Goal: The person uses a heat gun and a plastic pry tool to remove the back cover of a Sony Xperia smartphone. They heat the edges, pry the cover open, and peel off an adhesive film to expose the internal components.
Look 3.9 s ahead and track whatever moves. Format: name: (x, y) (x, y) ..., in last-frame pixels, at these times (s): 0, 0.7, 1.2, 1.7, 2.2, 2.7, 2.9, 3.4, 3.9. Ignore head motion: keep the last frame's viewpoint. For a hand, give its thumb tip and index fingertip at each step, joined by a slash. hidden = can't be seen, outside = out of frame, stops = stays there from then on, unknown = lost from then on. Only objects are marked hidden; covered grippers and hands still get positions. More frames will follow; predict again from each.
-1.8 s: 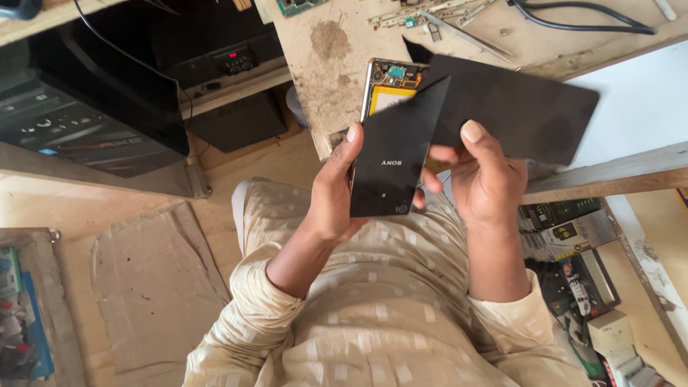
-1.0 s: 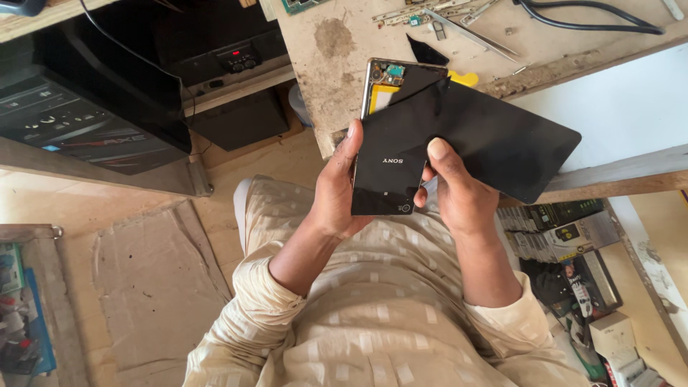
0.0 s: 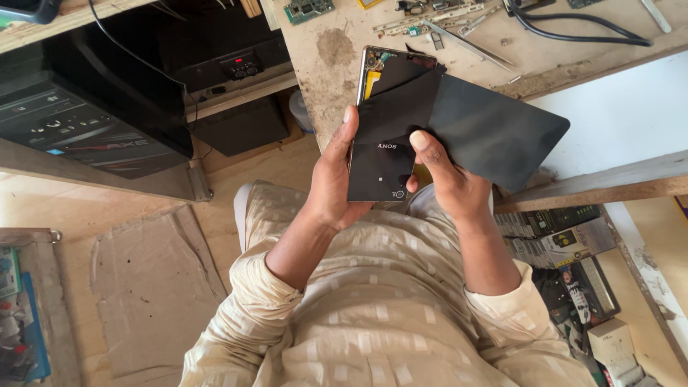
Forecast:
Sony Xperia smartphone: (390, 126) (372, 111) (373, 103) (381, 109) (384, 110) (387, 113) stops
black plastic pry sheet: (478, 124) (498, 33) (470, 41) stops
large black back cover shard: (396, 110) (374, 96) (376, 85) (385, 98) (389, 101) (394, 104) (399, 105) (401, 116) (404, 118)
left hand: (341, 109)/(402, 119) (329, 97)/(395, 89) (330, 99)/(390, 84) (338, 99)/(401, 94) (345, 99)/(407, 109) (343, 101)/(406, 104) (350, 99)/(409, 112) (357, 109)/(404, 128) (362, 121)/(400, 136)
right hand: (419, 135)/(418, 142) (486, 67)/(489, 64) (447, 70)/(452, 57) (424, 72)/(434, 53) (433, 70)/(438, 62) (439, 72)/(442, 64) (442, 71)/(448, 63) (453, 74)/(465, 68) (442, 68)/(460, 56)

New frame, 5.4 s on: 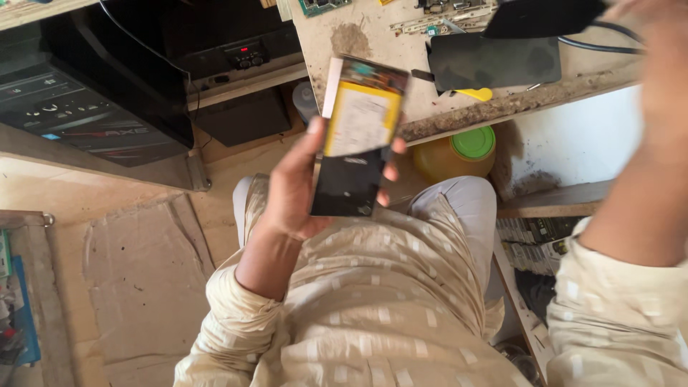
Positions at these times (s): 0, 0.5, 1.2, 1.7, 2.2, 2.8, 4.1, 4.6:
Sony Xperia smartphone: (359, 138) (330, 126) (367, 75) (384, 54) (400, 56) (399, 68) (408, 77) (409, 76)
black plastic pry sheet: (496, 60) (496, 60) (488, 58) (550, 14) (425, 253) (597, 64) (506, 40) (521, 54)
large black back cover shard: (543, 17) (428, 25) (380, 16) stops
left hand: (313, 118)/(387, 117) (280, 110)/(353, 87) (317, 58)/(399, 47) (333, 29)/(417, 23) (380, 35)/(435, 29) (385, 60)/(428, 45) (387, 55)/(426, 73) (411, 71)/(432, 72)
right hand: (593, 23)/(593, 22) (464, 49)/(467, 46) (481, 81)/(503, 23) (543, 42)/(562, 13) (432, 252)/(434, 235) (522, 124)/(527, 109) (444, 83)/(451, 77) (458, 59)/(468, 57)

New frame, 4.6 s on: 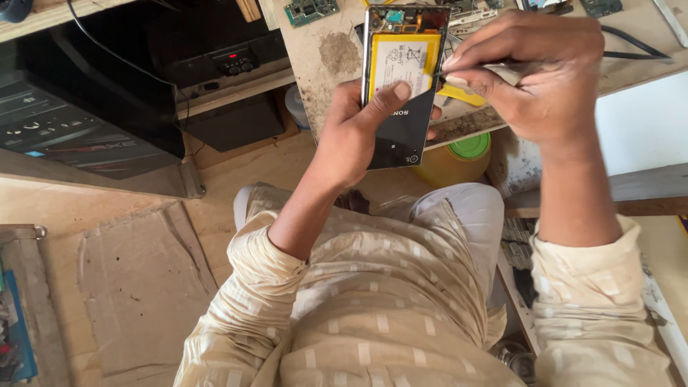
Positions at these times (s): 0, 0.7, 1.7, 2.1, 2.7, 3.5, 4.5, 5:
Sony Xperia smartphone: (401, 88) (407, 93) (414, 98) (413, 96) (415, 100) (418, 102) (397, 86) (393, 83)
black plastic pry sheet: (516, 67) (527, 128) (515, 125) (484, 88) (479, 84) (540, 58) (521, 52) (498, 47)
left hand: (402, 84)/(424, 83) (411, 93)/(429, 94) (417, 91)/(435, 99) (416, 91)/(434, 98) (412, 94)/(431, 102) (408, 95)/(422, 99) (383, 75)/(379, 74) (380, 68)/(382, 66)
right hand: (450, 71)/(461, 69) (461, 98)/(450, 82) (464, 112)/(458, 89) (453, 103)/(447, 84) (471, 103)/(475, 89) (449, 106)/(463, 102) (441, 99)/(455, 87) (438, 99)/(453, 72)

